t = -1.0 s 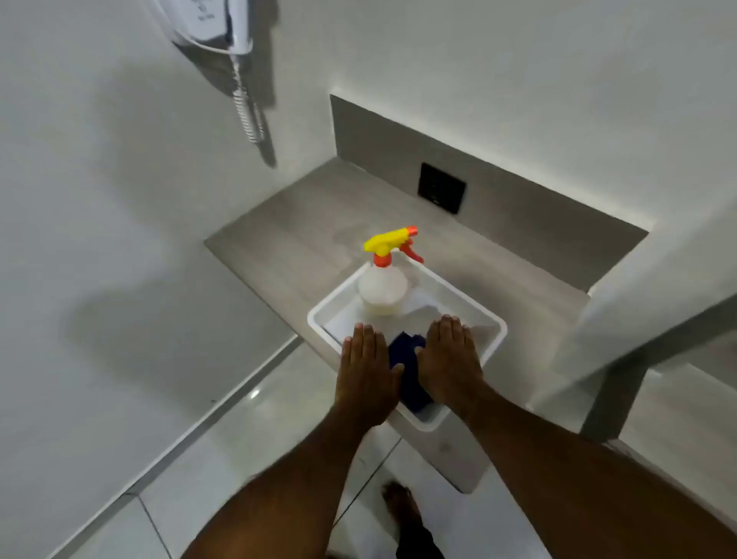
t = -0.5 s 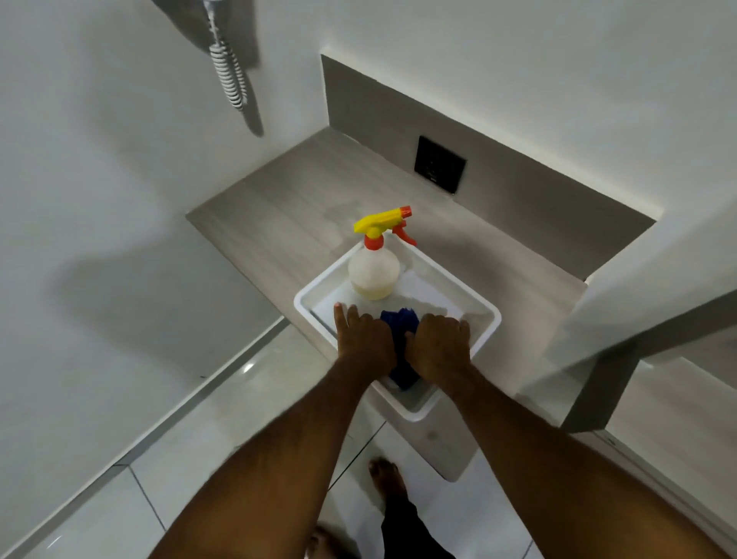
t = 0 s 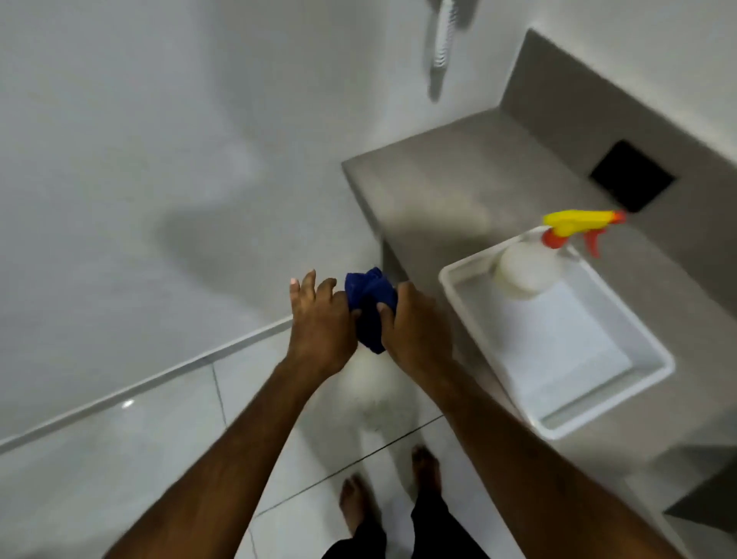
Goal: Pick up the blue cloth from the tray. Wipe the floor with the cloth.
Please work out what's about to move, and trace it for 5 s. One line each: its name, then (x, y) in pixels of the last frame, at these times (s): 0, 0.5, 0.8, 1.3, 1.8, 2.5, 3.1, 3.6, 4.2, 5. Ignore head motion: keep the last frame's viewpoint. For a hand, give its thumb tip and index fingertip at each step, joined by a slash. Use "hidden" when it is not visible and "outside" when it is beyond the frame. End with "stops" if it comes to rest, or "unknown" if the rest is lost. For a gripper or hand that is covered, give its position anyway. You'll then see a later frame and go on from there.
blue cloth: (370, 307) (367, 403) (376, 413) (376, 411) (372, 422) (358, 410) (398, 413) (379, 378) (373, 380) (363, 423)
left hand: (356, 309)/(348, 297) (360, 406)/(354, 403) (371, 417)/(365, 412) (346, 444)/(327, 407) (344, 450)/(322, 407) (344, 449)/(324, 405) (352, 451)/(338, 402) (353, 449)/(333, 400) (343, 457)/(321, 411) (342, 457)/(319, 413)
right hand: (378, 302)/(391, 300) (373, 398)/(380, 396) (382, 410)/(387, 406) (372, 428)/(372, 408) (383, 435)/(368, 424) (362, 430)/(350, 414) (409, 421)/(393, 414) (373, 394)/(370, 378) (363, 394)/(367, 378) (367, 440)/(357, 424)

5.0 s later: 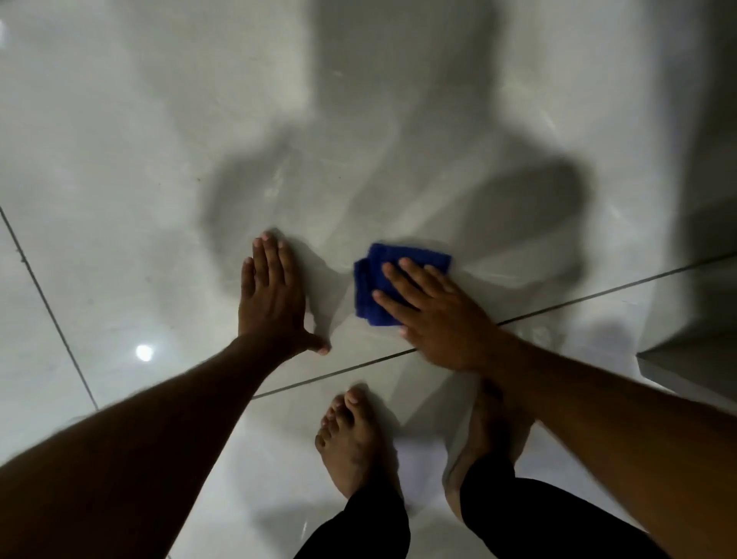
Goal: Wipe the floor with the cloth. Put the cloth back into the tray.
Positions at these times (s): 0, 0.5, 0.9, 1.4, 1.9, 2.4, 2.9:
blue cloth: (400, 282) (382, 286) (374, 292) hidden hidden hidden hidden
left hand: (335, 353)/(279, 240) (331, 355)/(276, 252) (340, 331)/(270, 272) unknown
right hand: (402, 322)/(382, 283) (370, 332)/(360, 288) (391, 296)/(405, 279) unknown

